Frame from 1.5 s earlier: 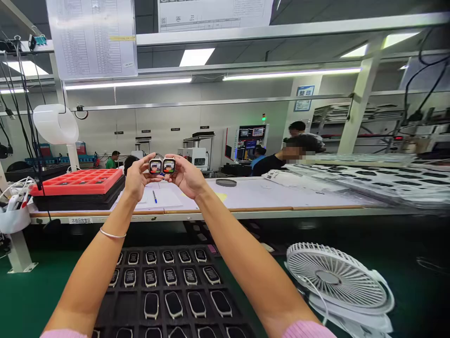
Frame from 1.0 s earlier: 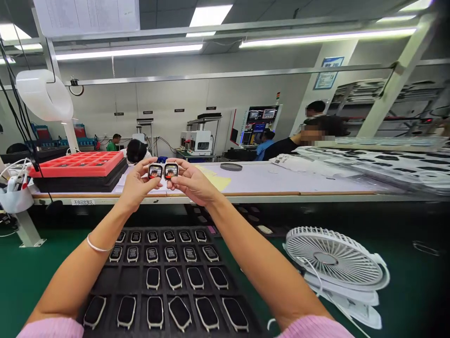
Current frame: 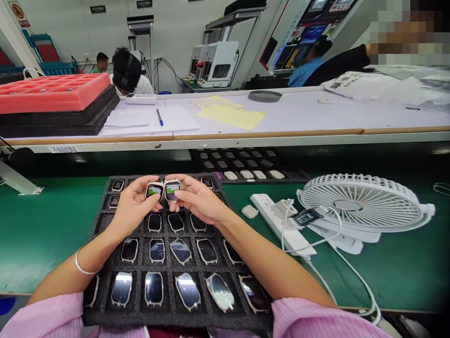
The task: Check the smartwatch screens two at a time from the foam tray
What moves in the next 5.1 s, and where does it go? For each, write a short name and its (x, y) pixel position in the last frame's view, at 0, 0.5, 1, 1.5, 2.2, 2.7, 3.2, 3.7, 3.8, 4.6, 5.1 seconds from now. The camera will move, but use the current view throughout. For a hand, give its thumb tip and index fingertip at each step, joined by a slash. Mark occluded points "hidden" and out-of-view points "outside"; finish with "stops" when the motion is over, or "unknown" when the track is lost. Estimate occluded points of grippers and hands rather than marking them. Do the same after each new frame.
silver smartwatch body: (155, 191) (157, 195) (157, 193) (156, 193) (155, 193) (155, 197) (126, 211) (109, 223) stops
silver smartwatch body: (172, 190) (173, 193) (171, 192) (174, 190) (173, 191) (177, 194) (155, 210) (127, 225) stops
silver smartwatch body: (155, 222) (155, 222) (155, 222) (155, 222) (155, 222) (155, 222) (155, 222) (155, 220) (155, 220) (155, 217) (158, 182)
silver smartwatch body: (176, 222) (176, 222) (176, 222) (176, 222) (176, 222) (176, 222) hidden hidden hidden (173, 220) (174, 192)
left hand: (163, 196)/(157, 179) (162, 196)/(159, 184) (160, 198)/(157, 183) (159, 197)/(156, 181) (159, 197)/(156, 180) (156, 192)/(156, 185) (130, 220)/(131, 197) (117, 223)/(119, 202) (140, 215)/(141, 203) (159, 227)/(155, 222) (167, 179)/(163, 175)
right hand: (171, 194)/(166, 179) (171, 197)/(168, 185) (173, 202)/(167, 185) (176, 198)/(171, 181) (174, 194)/(170, 181) (172, 191)/(172, 185) (155, 224)/(148, 202) (132, 231)/(128, 209) (118, 244)/(109, 222) (172, 223)/(178, 219) (170, 182)/(169, 183)

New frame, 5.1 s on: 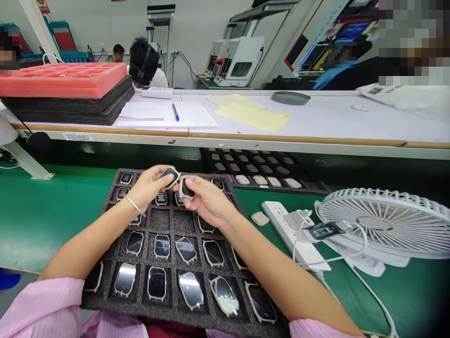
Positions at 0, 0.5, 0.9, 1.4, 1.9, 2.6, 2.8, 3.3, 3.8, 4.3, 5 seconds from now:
silver smartwatch body: (169, 177) (163, 184) (163, 186) (161, 186) (162, 188) (161, 188) (161, 189) (162, 191) (162, 191) (161, 189) (170, 187)
left hand: (180, 174)/(174, 170) (169, 189)/(169, 178) (171, 191)/(170, 178) (170, 191)/(168, 177) (171, 192)/(169, 179) (170, 192)/(168, 179) (170, 193)/(168, 180) (171, 194)/(168, 183) (170, 196)/(168, 183) (170, 193)/(167, 182) (173, 188)/(170, 179)
right hand: (183, 177)/(180, 179) (182, 191)/(176, 176) (184, 194)/(177, 179) (189, 187)/(179, 176) (188, 188)/(180, 178) (189, 189)/(181, 179) (190, 189)/(181, 179) (189, 191)/(181, 181) (187, 191)/(180, 181) (187, 189)/(178, 181) (188, 193)/(184, 178)

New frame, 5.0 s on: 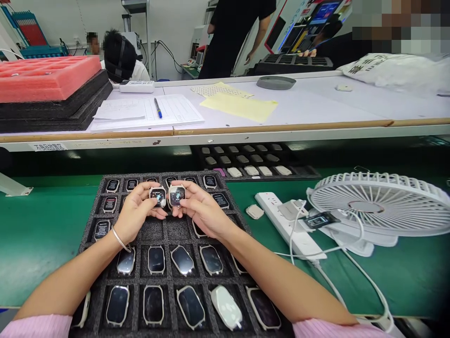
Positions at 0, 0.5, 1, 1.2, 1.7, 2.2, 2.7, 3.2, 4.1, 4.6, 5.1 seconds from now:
left hand: (161, 199)/(158, 186) (162, 203)/(160, 190) (164, 202)/(160, 191) (162, 203)/(160, 191) (160, 195)/(162, 192) (161, 204)/(163, 193) (162, 201)/(162, 192) (166, 202)/(162, 189) (167, 218)/(160, 181) (166, 212)/(161, 192) (167, 207)/(159, 184)
right hand: (177, 201)/(172, 185) (175, 201)/(172, 189) (175, 203)/(172, 188) (175, 204)/(171, 186) (178, 192)/(174, 190) (173, 200)/(173, 190) (175, 203)/(173, 190) (174, 205)/(172, 189) unknown

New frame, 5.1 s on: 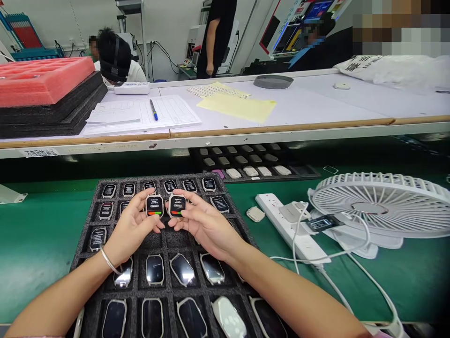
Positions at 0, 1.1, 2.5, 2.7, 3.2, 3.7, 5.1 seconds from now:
left hand: (164, 215)/(155, 190) (164, 217)/(158, 190) (165, 220)/(159, 192) (165, 218)/(159, 192) (166, 219)/(161, 192) (163, 217)/(163, 197) (159, 207)/(158, 185)
right hand: (178, 211)/(173, 192) (180, 216)/(174, 192) (176, 219)/(172, 195) (175, 219)/(172, 196) (175, 218)/(173, 195) (175, 215)/(175, 198) (177, 200)/(172, 188)

